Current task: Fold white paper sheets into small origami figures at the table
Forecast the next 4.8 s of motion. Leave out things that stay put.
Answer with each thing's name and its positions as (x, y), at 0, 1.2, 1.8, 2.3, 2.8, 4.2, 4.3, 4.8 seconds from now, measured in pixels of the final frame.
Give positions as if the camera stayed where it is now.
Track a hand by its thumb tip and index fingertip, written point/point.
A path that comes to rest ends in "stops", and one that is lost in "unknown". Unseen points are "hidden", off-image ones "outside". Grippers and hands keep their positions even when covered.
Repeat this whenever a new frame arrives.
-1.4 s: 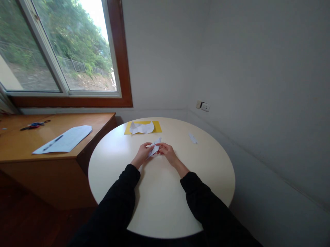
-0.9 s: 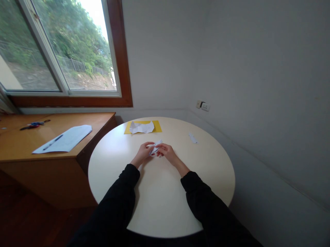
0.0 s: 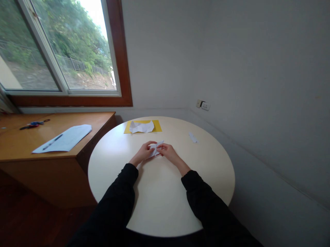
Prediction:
white folded origami paper: (156, 150) (156, 148) (159, 149) (162, 147) (162, 147) (158, 144) stops
right hand: (156, 149)/(157, 149) (160, 144)/(167, 134) (158, 148)/(164, 136) (160, 146)/(166, 136) (161, 145)/(168, 135) (157, 148)/(161, 136) (157, 148)/(160, 136) (161, 145)/(159, 142)

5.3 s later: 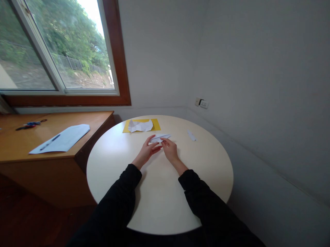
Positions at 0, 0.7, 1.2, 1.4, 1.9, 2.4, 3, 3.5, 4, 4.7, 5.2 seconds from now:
white folded origami paper: (159, 139) (158, 141) (158, 141) (157, 140) (155, 140) (157, 143) (157, 143) (155, 140) (154, 141) (150, 143) (147, 144)
left hand: (158, 143)/(155, 136) (154, 142)/(154, 141) (154, 143)/(155, 142) (156, 143)/(156, 142) (154, 143)/(153, 142) (155, 145)/(155, 142) (155, 145)/(155, 140) (155, 143)/(152, 138) (157, 143)/(156, 144) (151, 141)/(151, 142) (147, 141)/(147, 140)
right hand: (162, 142)/(159, 139) (157, 145)/(155, 142) (157, 143)/(157, 144) (157, 143)/(158, 144) (159, 143)/(160, 143) (157, 145)/(164, 136) (156, 147)/(158, 144) (156, 146)/(157, 144) (154, 148)/(155, 145) stops

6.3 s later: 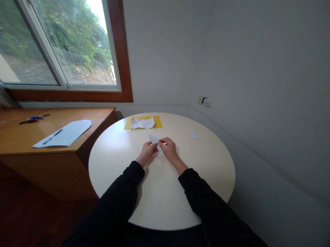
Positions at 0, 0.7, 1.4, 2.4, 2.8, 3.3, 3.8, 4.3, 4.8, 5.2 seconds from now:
left hand: (159, 143)/(159, 143) (157, 140)/(156, 141) (158, 141)/(157, 142) (157, 139)/(157, 139) (157, 139)/(157, 140) (158, 140)/(159, 141) (155, 137)/(155, 138) (154, 135)/(156, 136) (158, 139)/(159, 141) (159, 141)/(160, 142)
right hand: (160, 142)/(158, 142) (160, 144)/(154, 141) (160, 140)/(160, 140) (158, 141)/(158, 146) (155, 143)/(155, 147) (153, 146)/(154, 150) (154, 146)/(153, 150) (157, 141)/(155, 147) (161, 138)/(158, 143) (160, 140)/(159, 143)

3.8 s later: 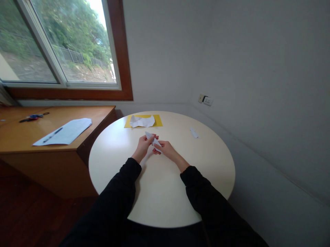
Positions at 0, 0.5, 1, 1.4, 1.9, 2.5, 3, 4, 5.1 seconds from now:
right hand: (154, 144)/(153, 148) (157, 140)/(155, 145) (161, 136)/(158, 141) (160, 138)/(159, 142) (160, 141)/(161, 140) (160, 138)/(160, 138) (159, 139)/(161, 138) (159, 140)/(159, 140) (159, 139)/(160, 141)

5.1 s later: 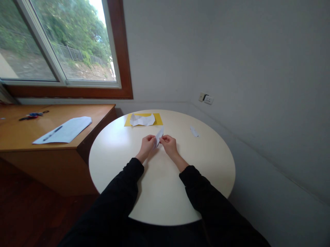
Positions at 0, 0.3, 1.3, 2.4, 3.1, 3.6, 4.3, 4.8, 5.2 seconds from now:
white folded origami paper: (159, 137) (159, 137) (159, 140) (155, 138) (153, 138) (152, 137) (162, 138) stops
left hand: (156, 138)/(157, 139) (156, 138)/(156, 139) (158, 138)/(156, 139) (158, 137)/(157, 139) (156, 136)/(154, 138) (153, 133)/(151, 134) (159, 139)/(158, 139) (160, 141)/(159, 140) (160, 140)/(159, 142)
right hand: (160, 138)/(161, 140) (160, 138)/(161, 140) (160, 138)/(162, 138) (155, 141)/(156, 140) (153, 145)/(153, 146) (160, 136)/(161, 141) (169, 132)/(169, 135) (162, 137)/(165, 134) (159, 140)/(162, 133)

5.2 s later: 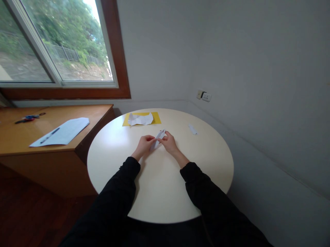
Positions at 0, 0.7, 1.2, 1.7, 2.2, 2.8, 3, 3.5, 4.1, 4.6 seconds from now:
left hand: (158, 139)/(157, 141) (158, 139)/(157, 140) (156, 138)/(158, 137) (156, 140)/(158, 136) (156, 140)/(158, 135) (156, 138)/(157, 134) (156, 138)/(157, 134) (157, 139)/(157, 136) (158, 137)/(156, 138) (157, 138)/(156, 140)

